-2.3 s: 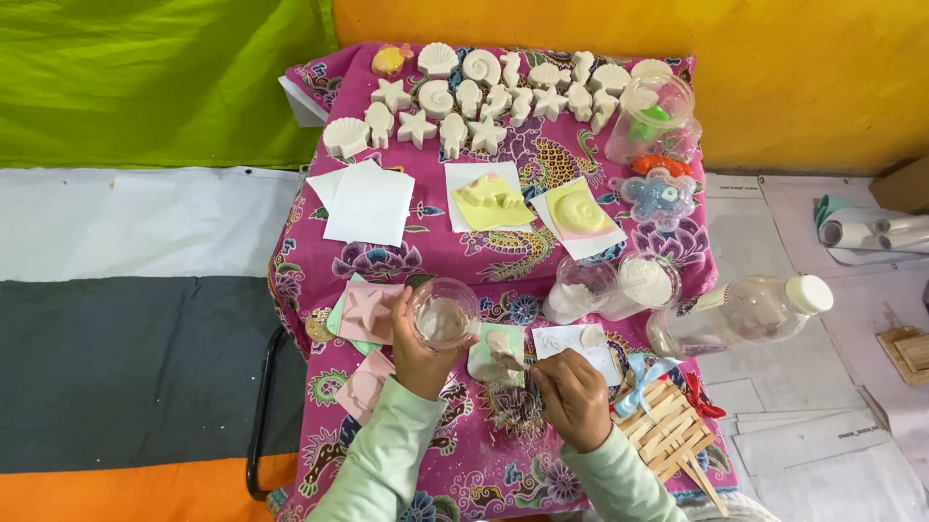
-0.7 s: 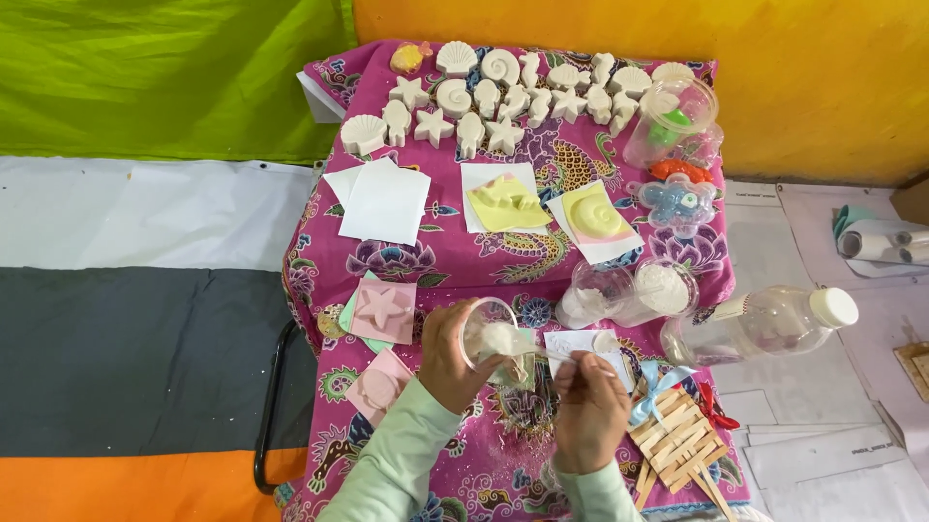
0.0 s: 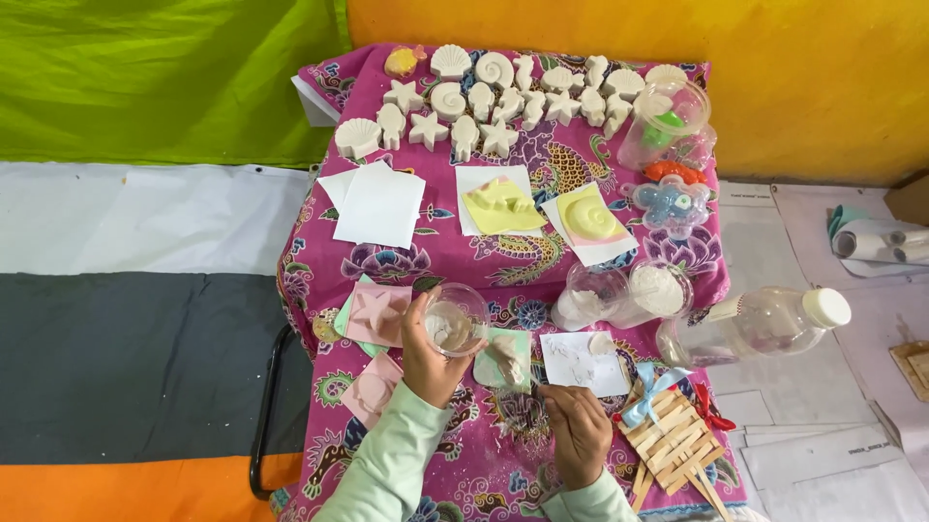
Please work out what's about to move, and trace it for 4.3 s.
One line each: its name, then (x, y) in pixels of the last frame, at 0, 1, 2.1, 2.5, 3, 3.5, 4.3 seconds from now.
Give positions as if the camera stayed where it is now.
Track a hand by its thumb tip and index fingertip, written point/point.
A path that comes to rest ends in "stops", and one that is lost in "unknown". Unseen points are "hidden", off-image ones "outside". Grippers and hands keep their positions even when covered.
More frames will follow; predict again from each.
plaster-coated plastic spoon: (520, 368) (520, 364) (520, 361) (521, 355) (523, 354) (523, 355) (563, 339)
left hand: (487, 341)/(426, 295) (487, 343)/(425, 298) (487, 340)/(425, 295) (486, 340)/(423, 293) (487, 341)/(427, 295) (492, 346)/(434, 296) (488, 330)/(424, 276)
right hand: (546, 401)/(542, 390) (547, 402)/(545, 393) (553, 398)/(548, 390) (555, 393)/(548, 386) (552, 392)/(552, 387) (550, 392)/(549, 385) (633, 371)/(623, 362)

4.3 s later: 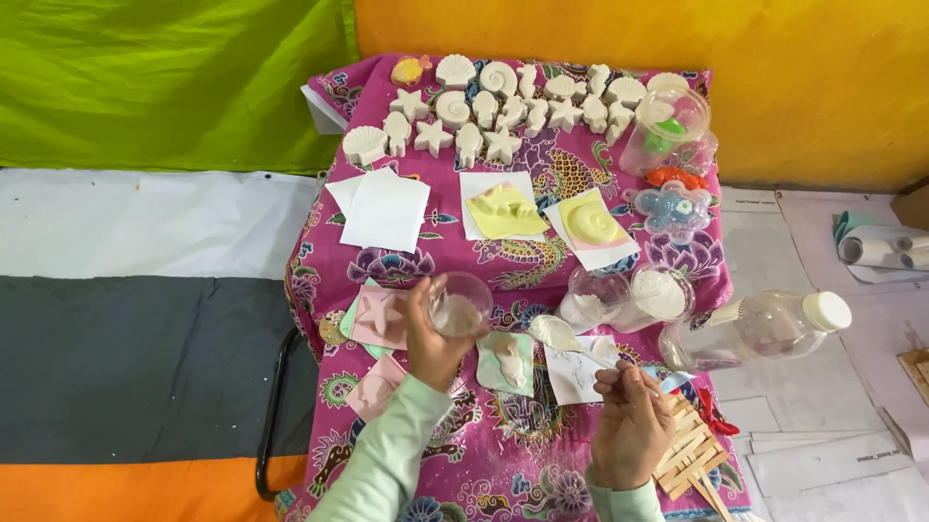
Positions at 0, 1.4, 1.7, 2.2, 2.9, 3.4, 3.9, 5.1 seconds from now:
clear plastic cup of wet plaster: (457, 307) (461, 285) stops
plaster-coated plastic spoon: (566, 342) (521, 410) (515, 415) (497, 378) (504, 376) stops
woven popsicle-stick craft with ribbons: (684, 445) (684, 445) (684, 445) (684, 445) (678, 424) (666, 431) (668, 442) (685, 401)
left hand: (492, 331)/(430, 276) (558, 389)/(539, 367) (544, 385)/(531, 371) (507, 347)/(501, 342) (514, 343)/(506, 338) stops
right hand: (637, 375)/(627, 366) (558, 334)/(552, 351) (566, 347)/(552, 353) (688, 453)/(692, 456) (657, 474)/(654, 459) (693, 460)/(702, 435) (693, 513)/(700, 481) (687, 457)/(703, 441)

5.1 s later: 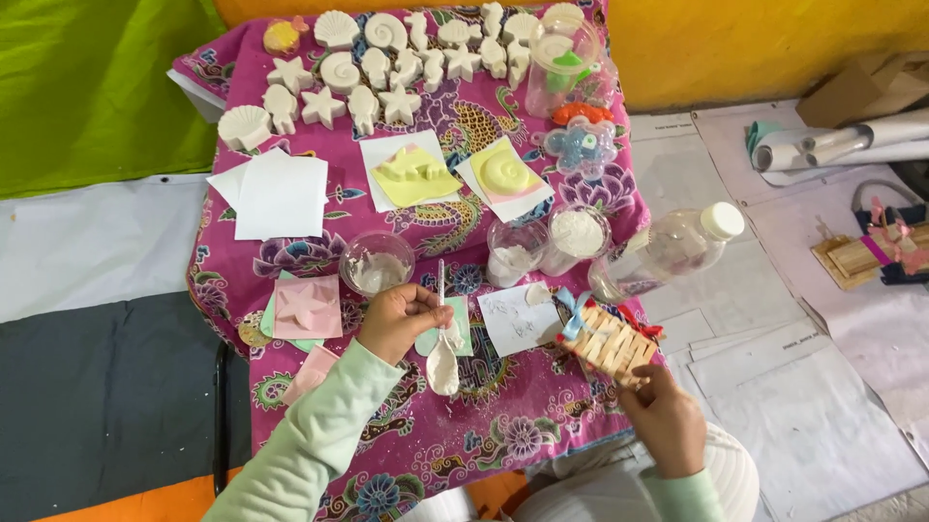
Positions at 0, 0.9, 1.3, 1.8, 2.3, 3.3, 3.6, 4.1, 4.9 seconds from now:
plaster-coated plastic spoon: (441, 348) (436, 342) (439, 329) (436, 320) (437, 322) (443, 312) (441, 312) (438, 317) (436, 376)
woven popsicle-stick craft with ribbons: (610, 342) (587, 368) stops
wooden popsicle stick: hidden hidden (577, 392) (583, 403) (573, 393) (471, 332) stops
left hand: (447, 314)/(439, 311) (439, 309)/(429, 304) (436, 301)/(426, 299) (434, 299)/(420, 301) (435, 301)/(419, 304) (443, 300)/(431, 300) (443, 299)/(430, 301) (434, 299)/(421, 298) (422, 368)/(415, 371)
right hand: (624, 393)/(637, 375) (583, 383)/(602, 396) (581, 405)/(588, 411) (593, 426)/(586, 399) (610, 425)/(600, 406) (515, 343)/(490, 327) stops

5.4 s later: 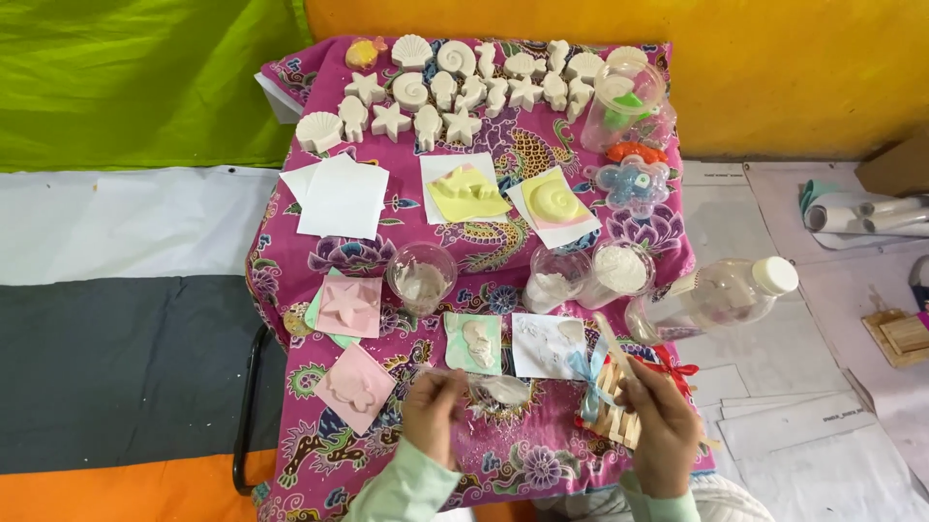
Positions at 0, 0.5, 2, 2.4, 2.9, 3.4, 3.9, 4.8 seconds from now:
plaster-coated plastic spoon: (489, 386) (419, 285) (421, 275) stops
mint green silicone mold: (473, 342) (473, 342) (494, 355) (504, 352) (499, 353) (500, 359) (495, 356) (501, 365)
wooden popsicle stick: (614, 345) (586, 358) (548, 341) (557, 343) (556, 346) (557, 343) (547, 330) (554, 333)
left hand: (460, 377)/(461, 384) (432, 284)/(418, 281) (462, 351)/(481, 332) (480, 358)/(489, 341) (474, 360)/(480, 345) stops
right hand: (634, 389)/(634, 362) (601, 396)/(597, 375) (531, 365)/(525, 366) (541, 363)/(533, 362) (540, 366)/(533, 366) (541, 356)/(530, 349) (543, 350)/(549, 343) (540, 353)/(535, 352)

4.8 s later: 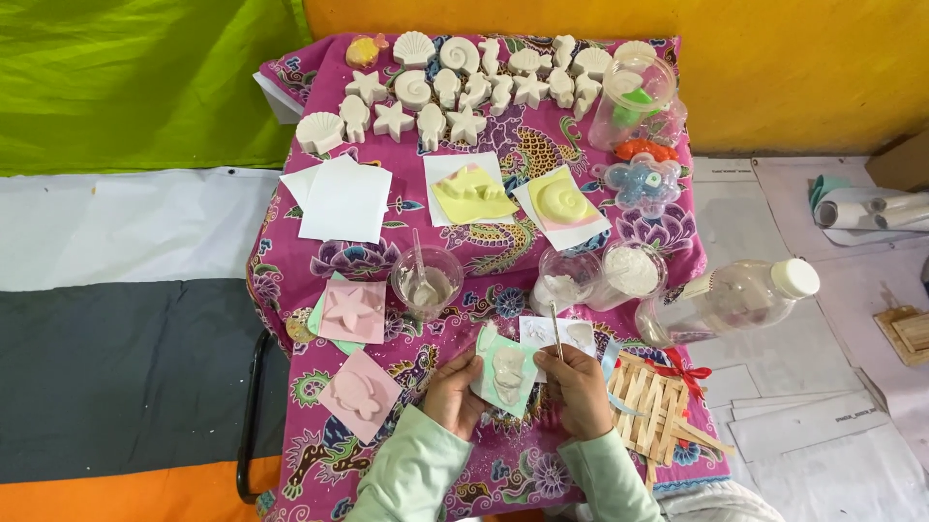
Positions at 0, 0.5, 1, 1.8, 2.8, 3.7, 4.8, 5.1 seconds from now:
mint green silicone mold: (505, 370) (504, 369) (494, 363) (498, 361) (492, 354) (492, 340) stops
wooden popsicle stick: (557, 335) (559, 334) (543, 334) (528, 354) (537, 355) (527, 358) (517, 358) (514, 360)
left hand: (477, 362)/(488, 351) (473, 361)/(483, 351) (465, 355)/(475, 346) (469, 356)/(480, 341) (463, 354)/(484, 337) (460, 330)/(489, 320) stops
right hand: (543, 356)/(538, 355) (546, 356)/(542, 357) (557, 355)/(559, 347) (551, 368)/(551, 370) (558, 372)/(557, 373) (546, 380)/(542, 362) (534, 379)/(529, 365) (534, 382)/(528, 367)

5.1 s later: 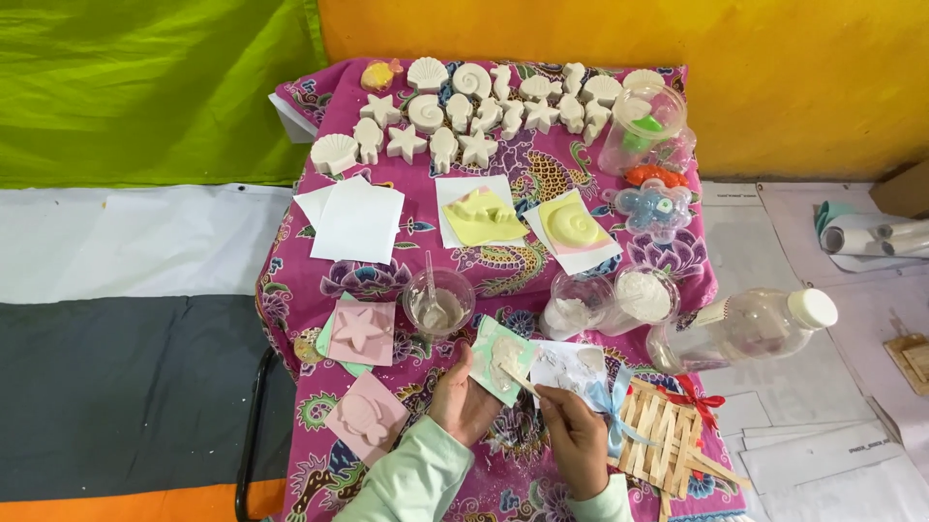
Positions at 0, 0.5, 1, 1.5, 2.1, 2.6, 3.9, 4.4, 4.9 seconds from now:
left hand: (465, 345)/(501, 339) (464, 346)/(495, 339) (470, 349)/(505, 341) (464, 346)/(500, 336) (465, 349)/(478, 344) (465, 348)/(493, 339) stops
right hand: (545, 404)/(538, 389) (544, 409)/(539, 393) (544, 386)/(540, 374) (549, 404)/(544, 390) (559, 410)/(545, 398) (558, 405)/(545, 399) (558, 412)/(554, 396) (563, 412)/(556, 397) (544, 424)/(543, 405)

